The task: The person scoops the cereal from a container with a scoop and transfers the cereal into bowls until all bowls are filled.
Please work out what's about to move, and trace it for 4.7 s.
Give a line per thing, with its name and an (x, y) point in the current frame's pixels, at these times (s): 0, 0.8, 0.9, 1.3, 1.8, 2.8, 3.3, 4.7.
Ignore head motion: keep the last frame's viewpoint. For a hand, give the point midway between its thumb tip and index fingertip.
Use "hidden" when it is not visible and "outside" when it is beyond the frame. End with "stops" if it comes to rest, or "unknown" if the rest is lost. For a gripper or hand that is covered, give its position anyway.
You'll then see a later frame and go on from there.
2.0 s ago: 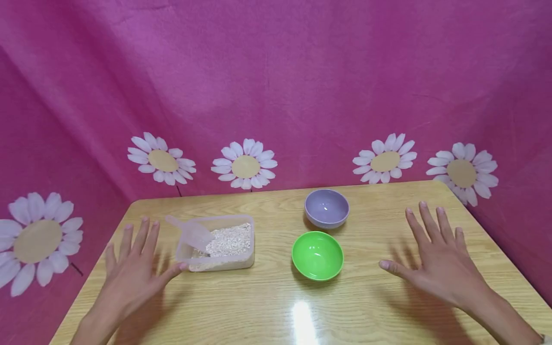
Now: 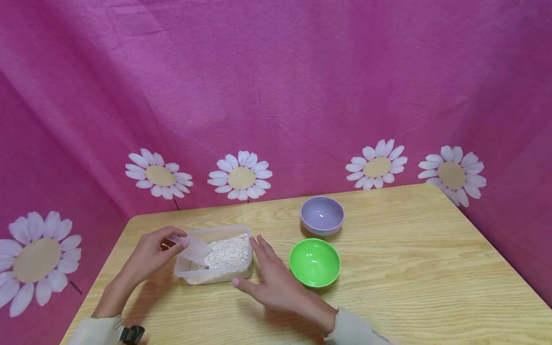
translucent plastic scoop: (193, 248) (190, 253) (191, 252) (190, 252) (188, 251) (188, 249) (187, 247) (233, 226)
left hand: (195, 237) (189, 245) (189, 245) (188, 246) (185, 245) (186, 245) (182, 244) (224, 226)
right hand: (248, 252) (248, 246) (249, 244) (249, 244) (248, 244) (249, 244) (249, 244) (321, 238)

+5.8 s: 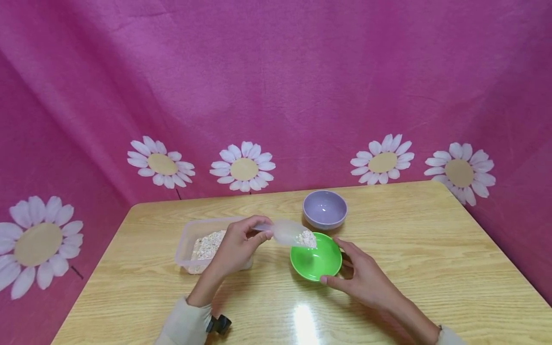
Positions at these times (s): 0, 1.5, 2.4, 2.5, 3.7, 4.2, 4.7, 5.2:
translucent plastic scoop: (285, 233) (284, 234) (223, 220) (216, 218) (186, 228) (196, 233) (214, 240) (217, 239)
left hand: (277, 228) (276, 229) (217, 219) (210, 217) (179, 225) (189, 230) (211, 236) (213, 235)
right hand: (327, 252) (329, 253) (292, 234) (285, 235) (246, 241) (250, 238) stops

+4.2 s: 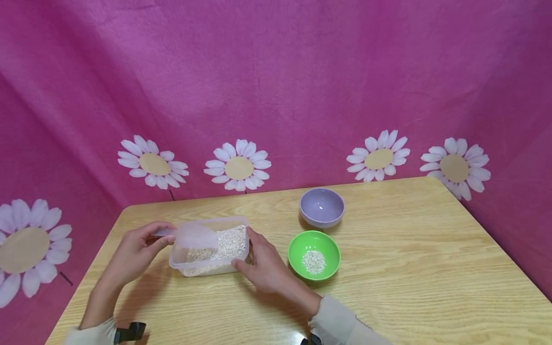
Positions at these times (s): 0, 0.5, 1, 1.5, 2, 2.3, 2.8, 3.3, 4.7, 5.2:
translucent plastic scoop: (191, 235) (210, 241) (212, 240) (196, 231) (189, 223) (201, 220) (239, 218) (272, 225) (290, 234) (275, 229)
left hand: (184, 232) (206, 237) (209, 236) (188, 228) (182, 222) (192, 219) (229, 218) (260, 221) (282, 228) (263, 225)
right hand: (246, 238) (246, 239) (246, 238) (248, 232) (276, 226) (307, 227) (327, 237) (327, 249) (325, 254) (325, 245)

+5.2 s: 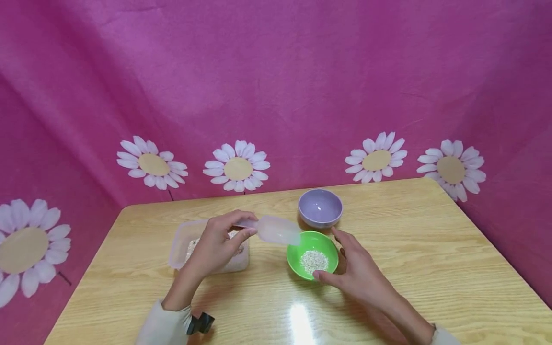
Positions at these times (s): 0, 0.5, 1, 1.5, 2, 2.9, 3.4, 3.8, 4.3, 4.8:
translucent plastic scoop: (273, 229) (235, 223) (201, 225) (189, 228) (189, 233) (187, 235) (202, 241) (206, 242) (198, 236) (193, 229)
left hand: (262, 225) (223, 221) (193, 224) (181, 226) (183, 230) (181, 232) (199, 238) (203, 238) (194, 231) (188, 228)
right hand: (323, 245) (300, 235) (269, 240) (248, 247) (246, 243) (244, 238) (244, 238) (244, 237) (245, 236) (251, 232)

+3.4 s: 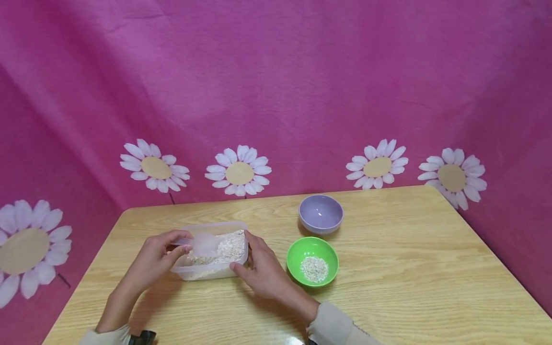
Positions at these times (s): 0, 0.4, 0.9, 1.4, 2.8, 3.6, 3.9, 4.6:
translucent plastic scoop: (202, 244) (206, 245) (198, 239) (193, 233) (272, 227) (292, 244) (292, 241) (286, 235)
left hand: (200, 241) (204, 241) (194, 234) (188, 231) (260, 224) (285, 237) (284, 234) (275, 228)
right hand: (244, 242) (244, 241) (245, 240) (251, 236) (326, 240) (322, 257) stops

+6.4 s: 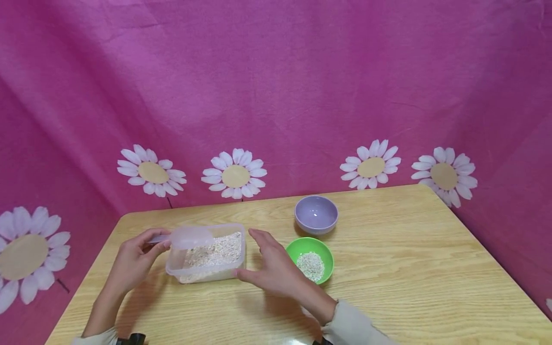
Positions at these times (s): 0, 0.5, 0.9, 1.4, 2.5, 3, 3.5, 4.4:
translucent plastic scoop: (185, 238) (182, 239) (185, 241) (192, 246) (205, 245) (192, 239) (183, 235) (234, 224)
left hand: (180, 235) (176, 237) (178, 239) (188, 242) (200, 242) (185, 236) (177, 235) (226, 223)
right hand: (247, 245) (240, 245) (241, 245) (241, 244) (242, 242) (267, 233) (309, 230) (320, 243)

